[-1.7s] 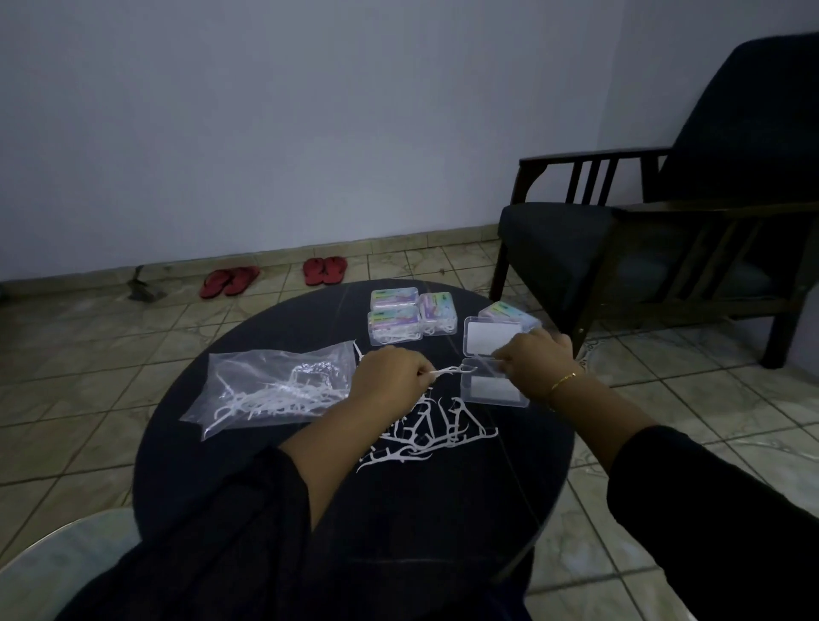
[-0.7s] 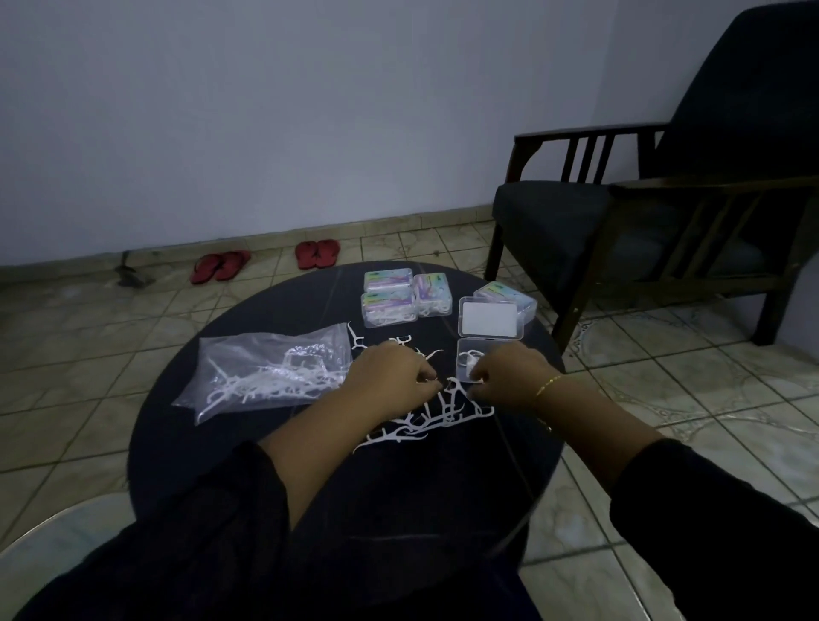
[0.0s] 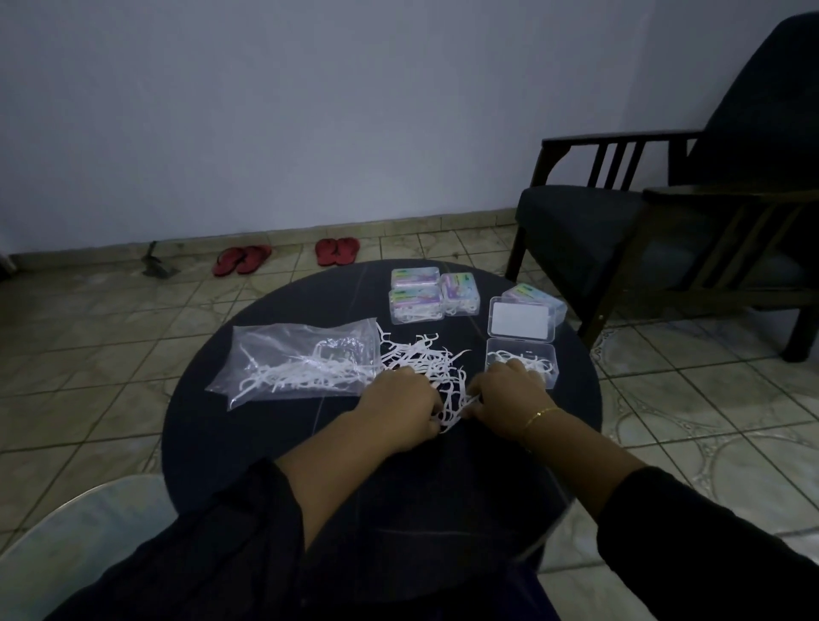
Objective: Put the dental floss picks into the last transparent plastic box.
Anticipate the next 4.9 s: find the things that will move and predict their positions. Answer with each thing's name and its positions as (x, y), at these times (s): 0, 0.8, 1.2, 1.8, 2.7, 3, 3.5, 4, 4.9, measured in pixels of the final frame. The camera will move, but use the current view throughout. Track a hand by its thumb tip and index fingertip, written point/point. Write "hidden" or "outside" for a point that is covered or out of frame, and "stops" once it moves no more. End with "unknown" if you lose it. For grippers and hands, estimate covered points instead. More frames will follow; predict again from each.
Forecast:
small bunch of white floss picks: (463, 407) (470, 404) (476, 408) (507, 372) (516, 364) hidden hidden hidden hidden
small bunch of white floss picks: hidden hidden (446, 410) (460, 413) (471, 411) (473, 400) (523, 368) hidden hidden
left hand: (442, 415)/(437, 412) (442, 409)/(435, 407) (439, 409)/(433, 408) (450, 410)/(446, 410) (459, 414)/(456, 417) (463, 399)/(459, 403) (522, 350)/(517, 347) (472, 373)/(476, 372) (395, 427)/(401, 426)
right hand: (459, 405)/(465, 385) (476, 402)/(479, 386) (484, 412)/(488, 399) (516, 375)/(529, 366) (528, 354)/(534, 356) (513, 362)/(532, 372) (539, 337)/(539, 354) (497, 366)/(492, 365) (439, 398)/(423, 382)

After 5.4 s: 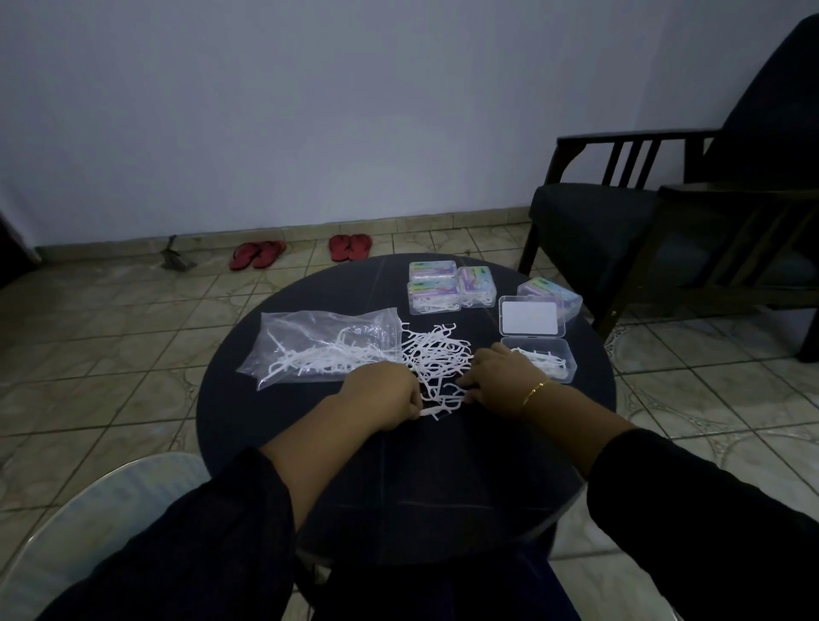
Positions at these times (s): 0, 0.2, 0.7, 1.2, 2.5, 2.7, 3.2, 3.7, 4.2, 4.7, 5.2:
small bunch of white floss picks: hidden (459, 397) (476, 398) (504, 332) (543, 355) (538, 353) hidden hidden hidden hidden hidden
small bunch of white floss picks: (431, 411) (434, 413) (436, 411) (454, 390) (527, 351) (527, 352) hidden hidden hidden hidden hidden
white floss pick: hidden hidden (520, 444) (520, 444) (520, 444) (520, 444) (520, 444) (502, 421) hidden hidden hidden
bunch of white floss picks: hidden hidden hidden hidden hidden hidden hidden hidden (451, 368) (453, 378) (456, 384)
left hand: (416, 408)/(420, 406) (418, 414)/(418, 410) (423, 424)/(419, 417) (435, 399)/(445, 392) (516, 350)/(523, 346) (520, 359)/(532, 355) (446, 363)/(451, 353) (433, 376)/(435, 372) (454, 382)/(433, 369) (443, 379)/(447, 377) (451, 402)/(438, 384)
right hand: (458, 391)/(451, 374) (457, 387)/(463, 381) (471, 408)/(490, 399) (509, 339)/(526, 344) (550, 345)/(552, 352) (540, 347)/(535, 351) (499, 366)/(499, 364) (470, 404)/(485, 397) (451, 383)/(443, 336) (452, 382)/(448, 353) (458, 382)/(459, 373)

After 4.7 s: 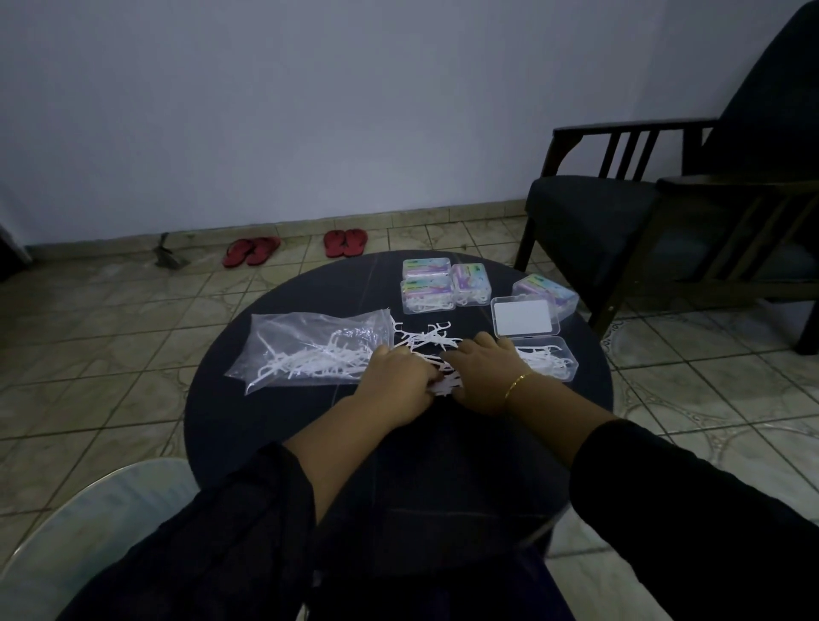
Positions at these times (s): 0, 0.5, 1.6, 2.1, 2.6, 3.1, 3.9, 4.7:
bunch of white floss picks: (447, 380) (450, 387) (520, 360) (520, 361) (541, 362) hidden hidden hidden
bunch of white floss picks: hidden (431, 389) (458, 377) (455, 376) (522, 354) (524, 352) stops
left hand: (437, 382)/(441, 379) (445, 405)/(432, 387) (448, 378)/(436, 382) (436, 369)/(435, 375) (512, 334)/(512, 329) (534, 359)/(519, 323) (523, 357)/(521, 331) (520, 349)/(521, 347)
right hand: (446, 384)/(442, 355) (452, 385)/(454, 375) (530, 355)/(525, 345) (529, 349)/(538, 346) (561, 327)/(563, 333) (557, 345)/(549, 323) (555, 349)/(539, 333) (548, 349)/(544, 329)

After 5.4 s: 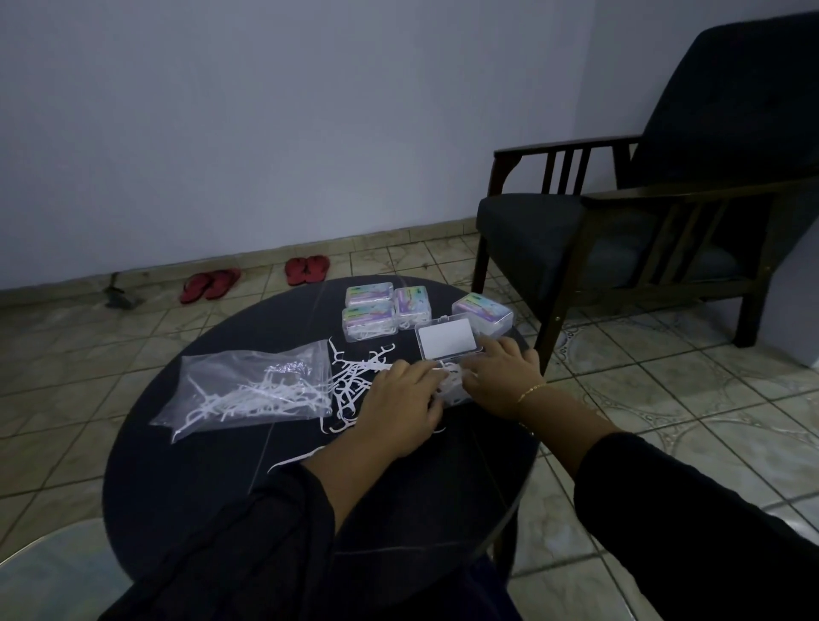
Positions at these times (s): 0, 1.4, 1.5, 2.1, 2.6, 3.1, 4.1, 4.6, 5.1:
white floss pick: (297, 460) (311, 456) (325, 455) (352, 432) (358, 440) (375, 433) (417, 378) hidden hidden
bunch of white floss picks: hidden (377, 440) (371, 441) (375, 424) (396, 428) (421, 422) (458, 376) stops
left hand: (442, 394)/(447, 366) (294, 456)/(317, 445) (307, 452)/(329, 443) (339, 425)/(354, 416) (340, 440)/(356, 424) (364, 440)/(370, 434) (408, 380)/(411, 378) (459, 386)/(443, 357) (431, 390)/(438, 377)
right hand: (461, 372)/(455, 359) (391, 428)/(374, 420) (383, 428)/(368, 421) (377, 420)/(378, 409) (401, 439)/(416, 416) (430, 433)/(432, 424) (464, 353)/(460, 352) (485, 370)/(479, 362) (491, 371)/(480, 363)

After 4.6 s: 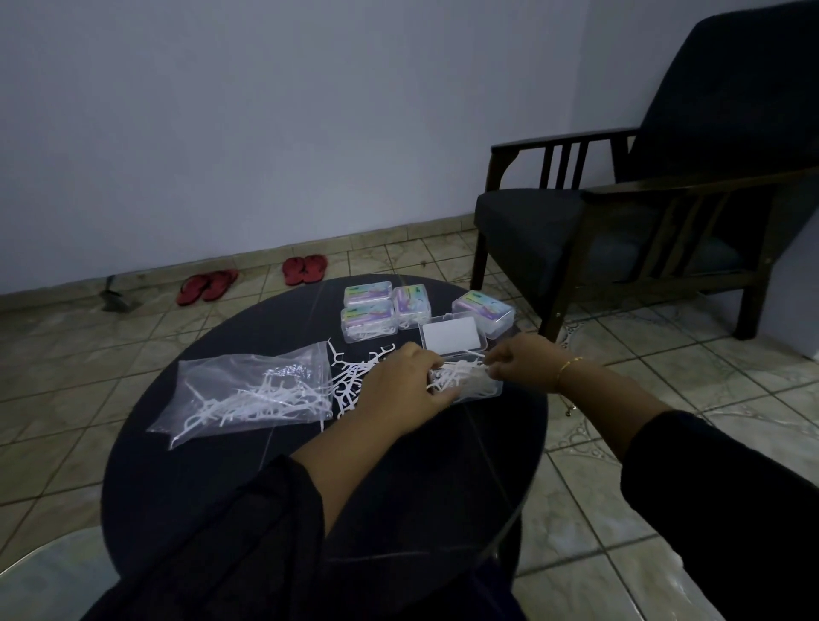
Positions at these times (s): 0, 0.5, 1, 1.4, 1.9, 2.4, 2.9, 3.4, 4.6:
bunch of white floss picks: hidden hidden hidden hidden hidden hidden (371, 366) (363, 369) (414, 354)
left hand: (461, 386)/(444, 357) (432, 391)/(439, 377) (444, 374)/(449, 364) (435, 372)/(442, 351) (453, 371)/(454, 351) (463, 382)/(461, 361) (375, 401)/(396, 383) (341, 423)/(356, 407) (363, 388)/(370, 381)
right hand: (486, 369)/(481, 361) (493, 370)/(482, 362) (487, 368)/(477, 362) (479, 360)/(473, 354) (484, 367)/(477, 362) (473, 376)/(472, 362) (428, 370)/(422, 356) (372, 384)/(375, 350) (423, 336)/(424, 350)

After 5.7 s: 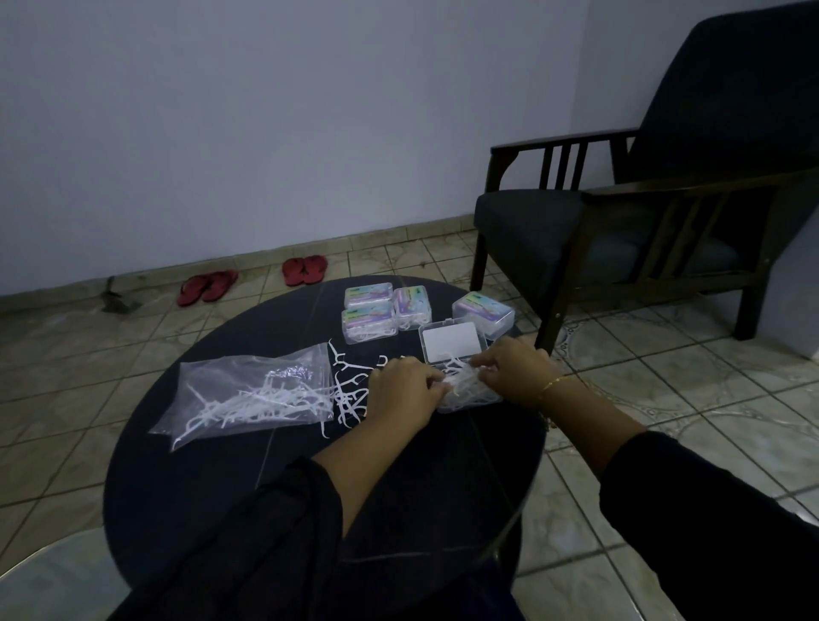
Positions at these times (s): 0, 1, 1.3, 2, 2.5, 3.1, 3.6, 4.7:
bunch of white floss picks: (459, 375) (476, 373) (475, 372) (463, 374) (464, 377) stops
left hand: (451, 378)/(445, 370) (474, 377)/(468, 350) (473, 376)/(465, 353) (466, 373)/(450, 365) (467, 383)/(460, 354) (453, 395)/(435, 352) (451, 392)/(420, 351) (450, 392)/(430, 357)
right hand: (476, 369)/(464, 359) (495, 356)/(484, 353) (503, 341)/(493, 342) (479, 349)/(468, 347) (462, 386)/(468, 356) (486, 369)/(481, 355) (489, 360)/(497, 339) (500, 377)/(499, 374)

